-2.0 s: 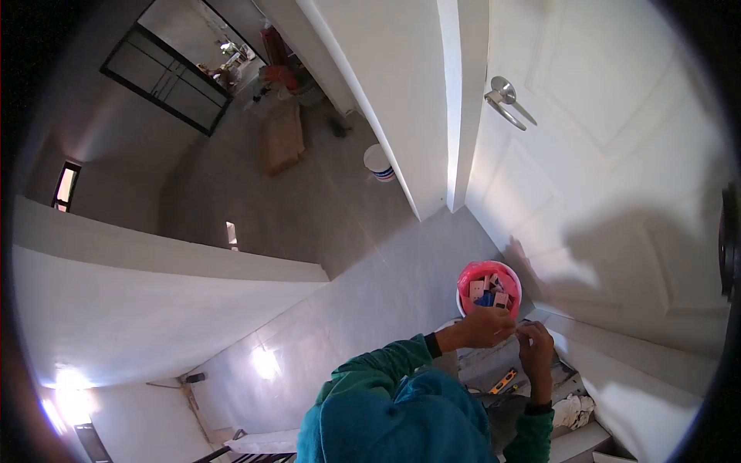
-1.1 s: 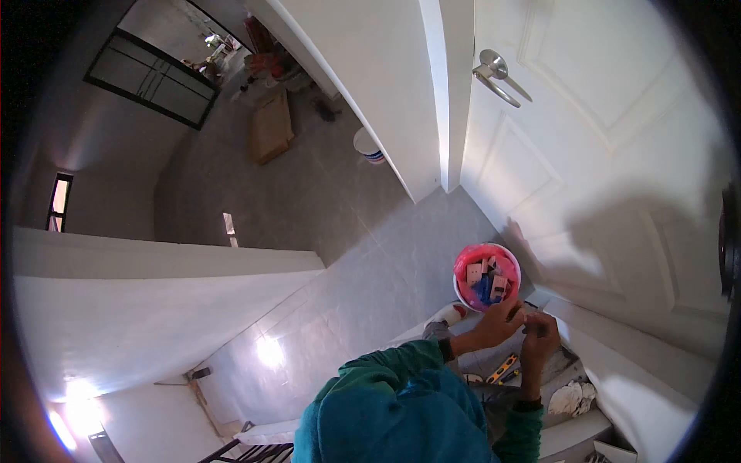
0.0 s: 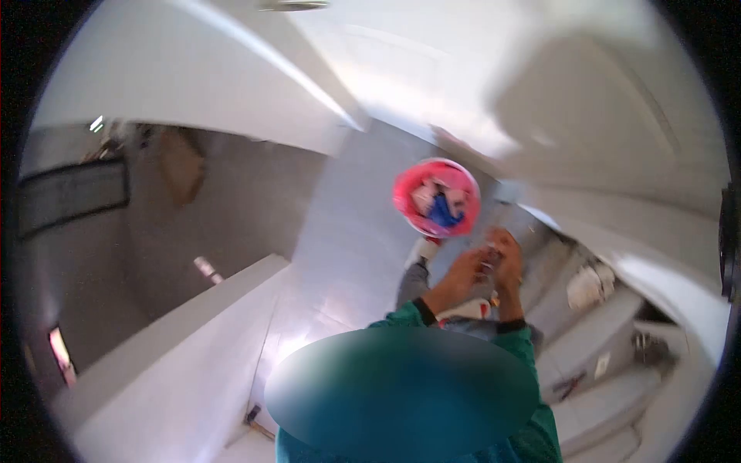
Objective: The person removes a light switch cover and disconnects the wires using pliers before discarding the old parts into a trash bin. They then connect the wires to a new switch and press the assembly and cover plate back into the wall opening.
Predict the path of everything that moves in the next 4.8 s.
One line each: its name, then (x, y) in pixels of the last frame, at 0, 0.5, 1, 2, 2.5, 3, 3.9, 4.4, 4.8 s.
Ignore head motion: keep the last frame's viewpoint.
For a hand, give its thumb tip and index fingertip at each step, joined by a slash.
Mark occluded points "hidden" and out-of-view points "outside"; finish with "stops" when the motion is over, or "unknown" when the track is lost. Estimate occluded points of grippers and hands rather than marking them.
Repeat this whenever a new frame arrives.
left hand: (486, 254)/(497, 257) (488, 250)/(483, 242) (473, 256)/(476, 248) (471, 244)/(488, 245) (412, 288)/(399, 275) (397, 298)/(397, 296) (465, 237)/(461, 240) (593, 289)/(592, 293) unknown
right hand: (495, 245)/(491, 240) (495, 240)/(484, 233) (477, 232)/(471, 237) (461, 249)/(473, 243) (521, 359)/(520, 367) (503, 368)/(504, 375) (561, 437)/(548, 445) (573, 457)/(569, 454) unknown

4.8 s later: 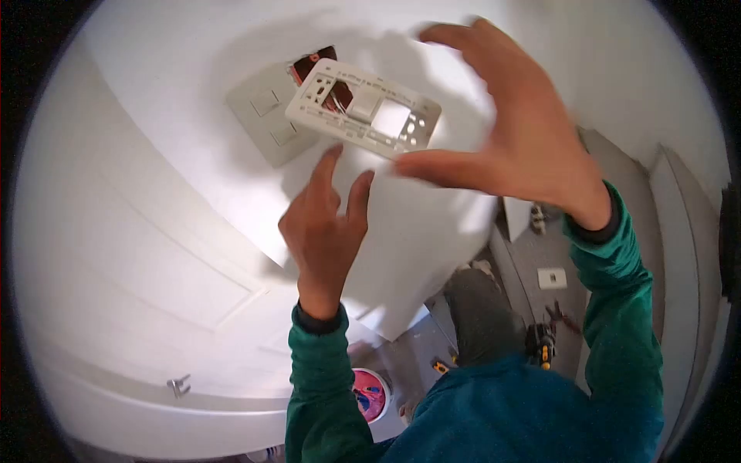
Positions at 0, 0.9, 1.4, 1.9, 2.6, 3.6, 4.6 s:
white light switch with mounting frame: (364, 110) (307, 94) (357, 82) (365, 93) (349, 74) (378, 52) (381, 46)
black electrical wires: (338, 98) (367, 99) hidden hidden hidden hidden hidden
left hand: (359, 184)/(345, 166) (331, 124)/(325, 126) (323, 143)/(321, 123) (327, 139)/(325, 124) (336, 110)/(314, 104) (314, 127)/(313, 117) (308, 120)/(302, 108)
right hand: (420, 157)/(449, 45) (351, 70)/(334, 74) (344, 114)/(324, 77) (343, 111)/(319, 84) (343, 108)/(319, 94) (356, 121)/(349, 30) (345, 120)/(352, 27)

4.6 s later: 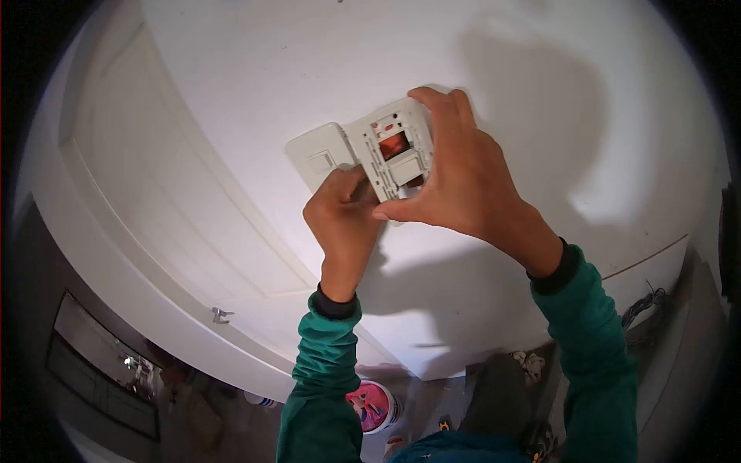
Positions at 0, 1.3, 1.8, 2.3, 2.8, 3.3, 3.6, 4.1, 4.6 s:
white light switch with mounting frame: (399, 156) (407, 145) (410, 150) (410, 149) (402, 157) (408, 173) (412, 171) (415, 162) (416, 168)
black electrical wires: hidden hidden (409, 167) (411, 167) (414, 167) hidden hidden hidden (449, 162)
left hand: (374, 183)/(368, 171) (402, 191)/(391, 181) (430, 239)/(394, 189) (439, 231)/(431, 237) (440, 247)/(402, 196) (456, 223)/(411, 181) (464, 217)/(423, 174) (457, 220)/(436, 179) (470, 233)/(454, 220)
right hand: (393, 205)/(419, 97) (394, 198)/(404, 85) (386, 191)/(419, 95) (390, 194)/(423, 94) (383, 205)/(407, 101) (390, 214)/(406, 97) (394, 213)/(411, 98) (396, 196)/(418, 99) (383, 207)/(425, 107)

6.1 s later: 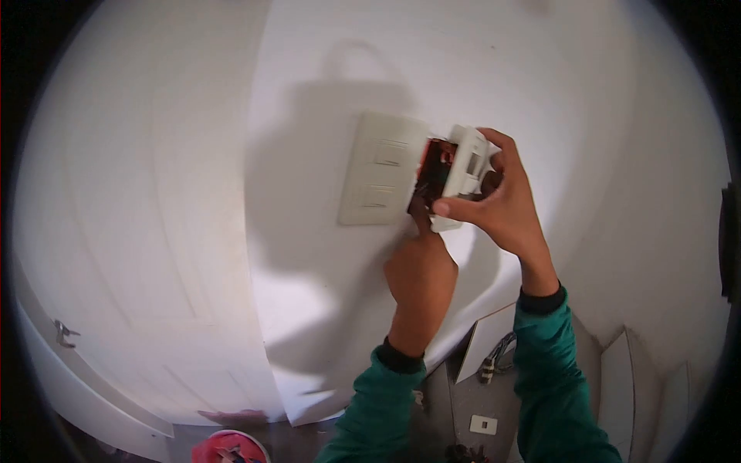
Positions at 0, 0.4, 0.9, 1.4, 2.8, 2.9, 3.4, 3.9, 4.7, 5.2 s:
white light switch with mounting frame: (464, 174) (458, 173) (447, 187) (458, 192) (440, 166) (436, 170) (433, 164) (436, 170) (438, 177) (447, 174)
left hand: (435, 250)/(419, 236) (436, 239)/(408, 193) (382, 307)/(386, 303) (371, 323)/(371, 319) (404, 220)/(463, 117) (399, 221)/(456, 118) (397, 220)/(445, 112) (397, 227)/(449, 115) (413, 208)/(396, 202) (422, 207)/(452, 123)
right hand: (436, 206)/(476, 138) (430, 203)/(473, 131) (416, 217)/(472, 129) (428, 218)/(477, 130) (414, 206)/(457, 122) (421, 207)/(459, 123) (431, 209)/(458, 117) (436, 195)/(457, 124) (465, 153)/(459, 140) (436, 209)/(467, 129)

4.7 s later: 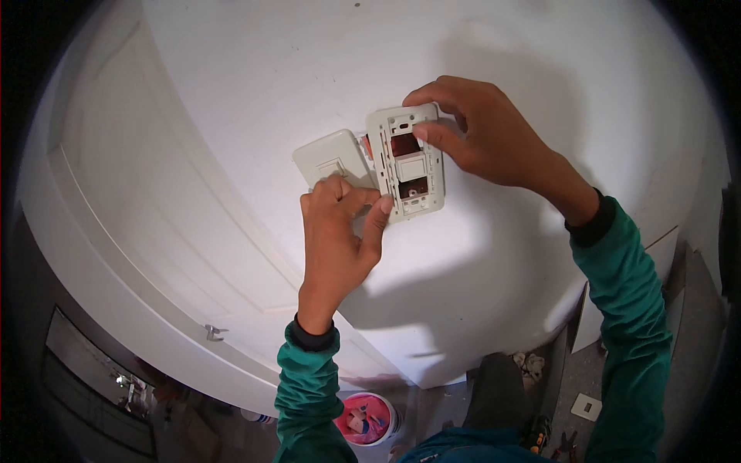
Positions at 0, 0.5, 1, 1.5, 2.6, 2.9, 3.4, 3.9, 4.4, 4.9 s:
white light switch with mounting frame: (408, 163) (408, 160) (402, 161) (402, 163) (472, 160) (487, 98) (491, 106) (461, 201) (466, 192) (439, 190)
black electrical wires: hidden hidden hidden hidden (424, 195) (420, 198) (436, 196) (387, 154) (396, 168) (388, 168)
left hand: (390, 203)/(378, 201) (393, 201)/(371, 116) (384, 207)/(367, 114) (365, 205)/(358, 175) (393, 206)/(404, 183) (405, 195)/(409, 169) (415, 191)/(419, 164) (383, 176)/(376, 166) (396, 177)/(381, 169) (372, 165)/(387, 147)
right hand: (421, 127)/(422, 111) (430, 191)/(408, 102) (431, 197)/(402, 106) (414, 196)/(409, 102) (465, 138)/(485, 122) (443, 188)/(452, 168) (458, 202)/(476, 176) (403, 169)/(434, 157) (416, 154)/(447, 144) (407, 151)/(428, 138)

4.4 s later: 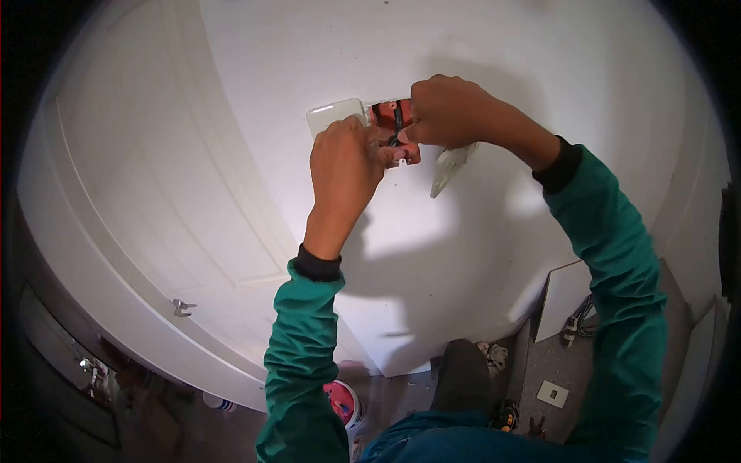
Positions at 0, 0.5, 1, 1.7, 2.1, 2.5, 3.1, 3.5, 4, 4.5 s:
white light switch with mounting frame: (452, 166) (429, 162) (431, 150) (437, 134) (427, 130) (423, 133) (424, 138) (426, 132) (439, 117) (441, 117)
black electrical wires: (396, 138) (390, 136) (407, 122) (406, 125) (398, 134) (389, 143) (398, 132) (403, 131) (410, 129) (410, 129)
left hand: (393, 147)/(381, 139) (373, 134)/(388, 121) (382, 136)/(385, 129) (386, 131)/(389, 128) (383, 126)/(382, 135) (378, 142)/(380, 144) (432, 186)/(385, 156) (430, 183)/(403, 152) (373, 246)/(369, 236) (361, 261)/(359, 259)
right hand: (413, 129)/(439, 125) (406, 125)/(424, 118) (450, 157)/(435, 103) (407, 159)/(459, 149) (445, 137)/(417, 132) (441, 129)/(399, 126) (454, 135)/(393, 118) (451, 147)/(405, 95) (423, 147)/(447, 101) (418, 127)/(464, 118)

